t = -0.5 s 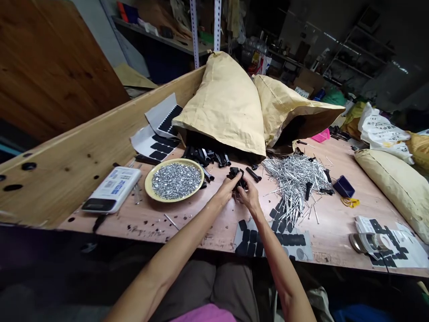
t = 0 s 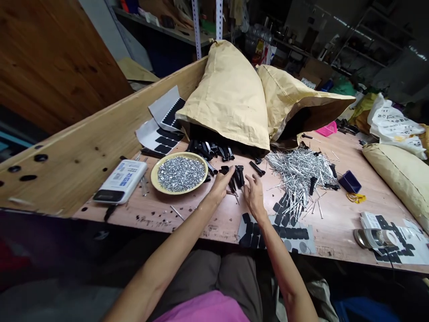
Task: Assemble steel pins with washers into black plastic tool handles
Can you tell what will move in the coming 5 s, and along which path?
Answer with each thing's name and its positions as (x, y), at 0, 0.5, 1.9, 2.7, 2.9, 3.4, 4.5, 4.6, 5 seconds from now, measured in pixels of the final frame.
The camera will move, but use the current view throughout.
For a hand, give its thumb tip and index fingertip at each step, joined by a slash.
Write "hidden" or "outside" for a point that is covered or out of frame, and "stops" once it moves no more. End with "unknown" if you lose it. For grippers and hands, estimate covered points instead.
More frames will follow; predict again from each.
black handle with steel pin: hidden (238, 188) (176, 280) (179, 278) (176, 278) (173, 280) (187, 267) stops
left hand: (237, 165)/(237, 173) (236, 170)/(240, 168) (206, 227)/(214, 220) (212, 230)/(221, 220) (211, 232)/(221, 221) (215, 237)/(224, 230) (219, 228)/(229, 220) stops
right hand: (245, 187)/(242, 177) (247, 193)/(244, 195) (208, 213)/(213, 208) (219, 223)/(216, 222) (221, 220)/(215, 212) (220, 228)/(214, 228) (226, 219)/(221, 221) stops

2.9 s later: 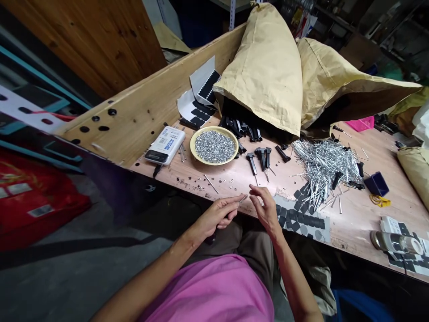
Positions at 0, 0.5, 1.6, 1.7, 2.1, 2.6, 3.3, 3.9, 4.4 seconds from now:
black handle with steel pin: (212, 235) (211, 236) (222, 229) (222, 230) (223, 229) (223, 229) (231, 223) hidden hidden
left hand: (244, 204)/(248, 197) (247, 209)/(252, 206) (251, 203)/(255, 199) (252, 202)/(256, 197) (253, 203)/(258, 199) (255, 208)/(260, 204) (261, 200)/(260, 203) (263, 197)/(261, 199) (263, 197)/(262, 199)
right hand: (251, 196)/(245, 188) (251, 203)/(244, 202) (256, 196)/(251, 198) (256, 195)/(251, 195) (257, 198)/(253, 197) (261, 201)/(256, 203) (265, 194)/(260, 192) (263, 191)/(259, 194) (265, 189)/(259, 191)

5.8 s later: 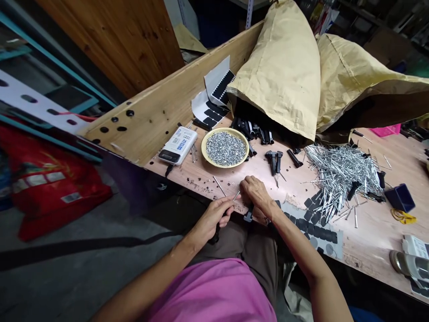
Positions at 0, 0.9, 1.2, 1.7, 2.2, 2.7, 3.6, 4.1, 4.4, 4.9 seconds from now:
black handle with steel pin: (215, 234) (225, 235) (224, 234) (221, 236) (223, 231) (224, 231) (232, 232) (233, 231) stops
left hand: (238, 201)/(241, 197) (253, 202)/(254, 193) (255, 203)/(258, 194) (256, 212)/(261, 208) (257, 210)/(262, 205) (258, 212)/(263, 209) (263, 207)/(268, 198) (265, 211)/(270, 205) (267, 214)/(272, 207) (267, 210)/(272, 203)
right hand: (244, 186)/(241, 189) (257, 193)/(260, 189) (259, 196)/(254, 193) (261, 204)/(258, 204) (263, 204)/(254, 201) (265, 207)/(256, 203) (269, 197)/(263, 196) (271, 204)/(267, 201) (274, 207)/(269, 207) (275, 203)/(269, 198)

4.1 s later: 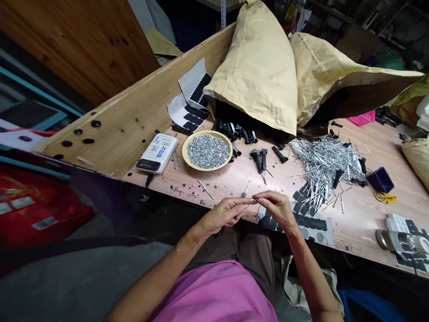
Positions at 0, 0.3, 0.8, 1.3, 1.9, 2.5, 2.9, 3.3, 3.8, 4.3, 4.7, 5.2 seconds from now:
black handle with steel pin: (220, 231) (223, 231) (224, 231) (225, 227) (230, 222) (229, 221) (235, 214) (232, 212) (227, 209) stops
black handle with steel pin: (263, 159) (263, 159) (263, 159) (263, 159) (263, 159) (263, 159) (265, 159) (243, 181) (204, 242) (202, 233) (202, 233) (209, 233)
left hand: (250, 207)/(257, 201) (252, 209)/(259, 203) (251, 205)/(259, 198) (252, 201)/(256, 199) (252, 196)/(251, 199) (244, 188)/(244, 192) (244, 185)/(244, 184) (263, 203)/(274, 191) (226, 203)/(228, 205) (219, 196)/(219, 193) (219, 195)/(220, 192) (233, 195)/(237, 191)
right hand: (256, 200)/(252, 198) (258, 202)/(254, 203) (259, 198)/(254, 194) (254, 194)/(252, 195) (257, 187)/(250, 186) (261, 176)/(263, 180) (263, 176)/(264, 178) (267, 191)/(265, 198) (233, 188)/(229, 187) (232, 187)/(230, 187) (230, 186)/(227, 189) (235, 185)/(241, 182)

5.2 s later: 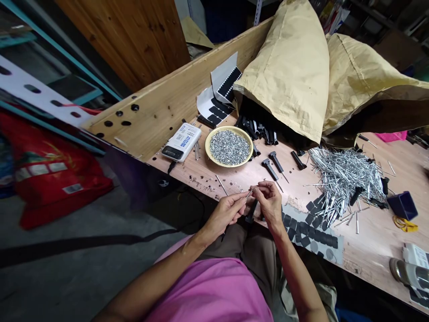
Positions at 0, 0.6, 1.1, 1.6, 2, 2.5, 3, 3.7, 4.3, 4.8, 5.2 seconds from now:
black handle with steel pin: (223, 233) (227, 230) (227, 225) (213, 220) (218, 222) (222, 225) (223, 229) hidden hidden hidden hidden
left hand: (251, 199)/(253, 193) (255, 199)/(256, 190) (253, 194)/(253, 186) (234, 188)/(231, 187) (242, 197)/(242, 196) (249, 200)/(251, 198) (252, 200)/(254, 194) (255, 207)/(253, 208) (254, 205)/(254, 204) (247, 203)/(254, 197) (257, 202)/(255, 208)
right hand: (253, 188)/(258, 185) (256, 198)/(250, 192) (264, 190)/(258, 188) (244, 196)/(238, 194) (248, 189)/(249, 188) (254, 193)/(261, 191) (255, 197)/(255, 195) (259, 200)/(254, 201) (259, 198)/(255, 197) stops

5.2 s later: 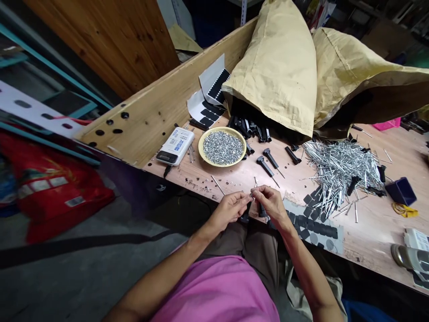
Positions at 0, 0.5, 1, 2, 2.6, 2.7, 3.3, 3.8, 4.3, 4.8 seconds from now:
black handle with steel pin: (264, 166) (264, 166) (264, 166) (264, 166) (264, 166) (264, 166) (260, 169) (208, 230) (211, 228) (217, 228)
left hand: (252, 197)/(252, 204) (254, 199)/(256, 202) (253, 197)/(255, 201) (254, 194)/(258, 197) (255, 194)/(253, 201) (252, 188)/(254, 196) (258, 189)/(260, 177) (230, 191)/(231, 196) (240, 192)/(242, 190) (248, 193)/(250, 189)
right hand: (252, 191)/(250, 194) (256, 195)/(254, 196) (255, 193)/(253, 194) (260, 188)/(255, 180) (254, 186)/(255, 191) (258, 183)/(257, 183) (277, 184)/(272, 185) (243, 183)/(240, 185) (246, 181)/(249, 180) (249, 186)/(255, 183)

